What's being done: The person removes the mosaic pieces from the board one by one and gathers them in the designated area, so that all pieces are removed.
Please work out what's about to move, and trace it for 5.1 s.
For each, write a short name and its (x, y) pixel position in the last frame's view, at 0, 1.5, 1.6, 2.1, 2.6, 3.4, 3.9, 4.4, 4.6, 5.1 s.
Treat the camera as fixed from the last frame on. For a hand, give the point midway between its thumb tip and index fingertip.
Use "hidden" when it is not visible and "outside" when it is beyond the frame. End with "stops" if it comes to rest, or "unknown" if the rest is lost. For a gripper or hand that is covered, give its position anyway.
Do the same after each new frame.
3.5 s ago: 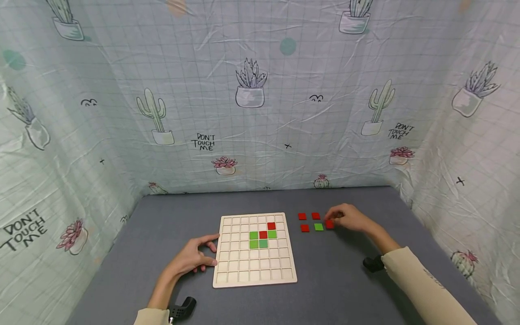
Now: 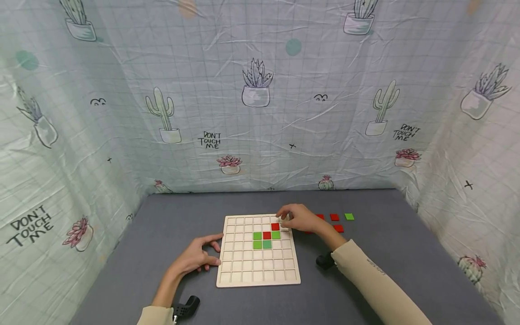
red square mosaic tile: (275, 227) (274, 226) (275, 227) (275, 226) (275, 227) (276, 225) (288, 223) (306, 223) (314, 221) (332, 221)
right hand: (277, 222) (272, 228) (272, 228) (273, 228) (274, 225) (274, 223) (287, 221) (306, 220) (314, 219) (331, 218)

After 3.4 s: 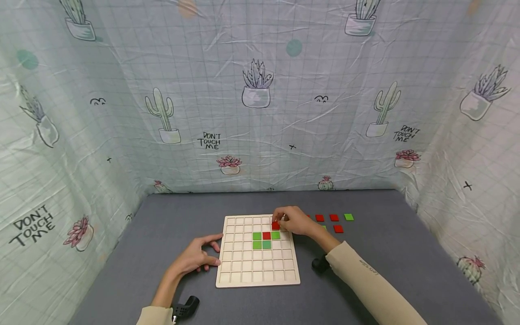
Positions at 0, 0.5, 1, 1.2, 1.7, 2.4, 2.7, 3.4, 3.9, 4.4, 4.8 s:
red square mosaic tile: (275, 226) (287, 223) (306, 223) (314, 221) (332, 221) (349, 224) stops
right hand: (274, 223) (286, 221) (305, 221) (313, 219) (330, 219) (350, 221) (352, 223) (351, 229) stops

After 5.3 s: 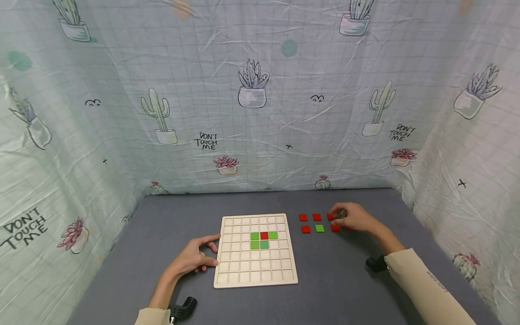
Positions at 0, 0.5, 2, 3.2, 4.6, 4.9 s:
green square mosaic tile: (273, 236) (273, 236) (273, 236) (273, 235) (290, 230) (301, 233)
right hand: (330, 220) (313, 220) (273, 232) (271, 237) (289, 229) (301, 232)

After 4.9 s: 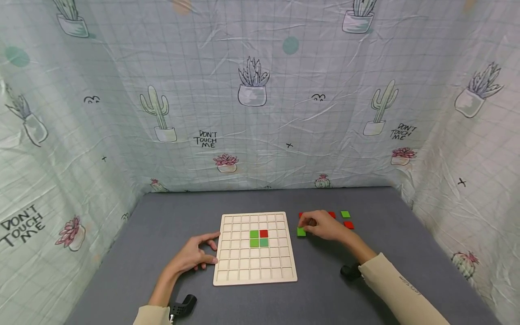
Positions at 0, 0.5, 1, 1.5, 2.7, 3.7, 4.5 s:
green square mosaic tile: (301, 232) (309, 238) stops
right hand: (300, 231) (308, 236) (308, 240) (309, 242) (307, 242) (285, 231) (263, 233)

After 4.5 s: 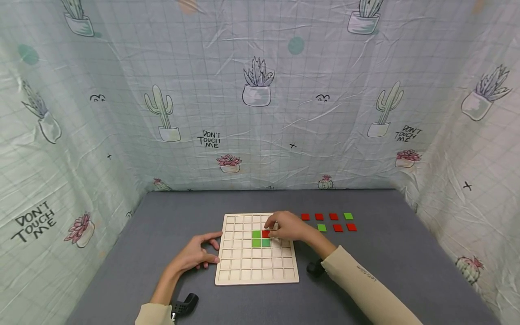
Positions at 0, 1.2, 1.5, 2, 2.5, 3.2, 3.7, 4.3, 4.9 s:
red square mosaic tile: (266, 234) (265, 233) (265, 233) (265, 232) (267, 231) (291, 227) (313, 228) (324, 237) (324, 239)
right hand: (265, 234) (263, 233) (265, 231) (263, 230) (266, 227) (290, 224) (313, 226) (325, 234) (324, 241)

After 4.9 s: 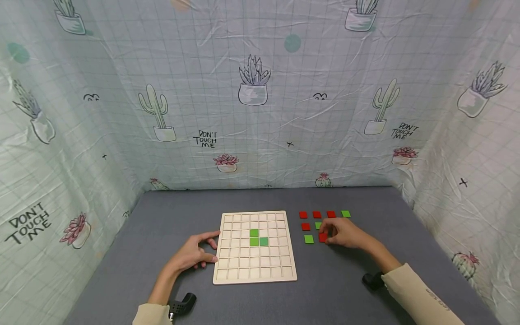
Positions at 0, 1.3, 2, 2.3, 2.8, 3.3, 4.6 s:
right hand: (322, 239) (321, 239) (295, 228) (278, 228) (262, 231) (252, 233) (251, 231)

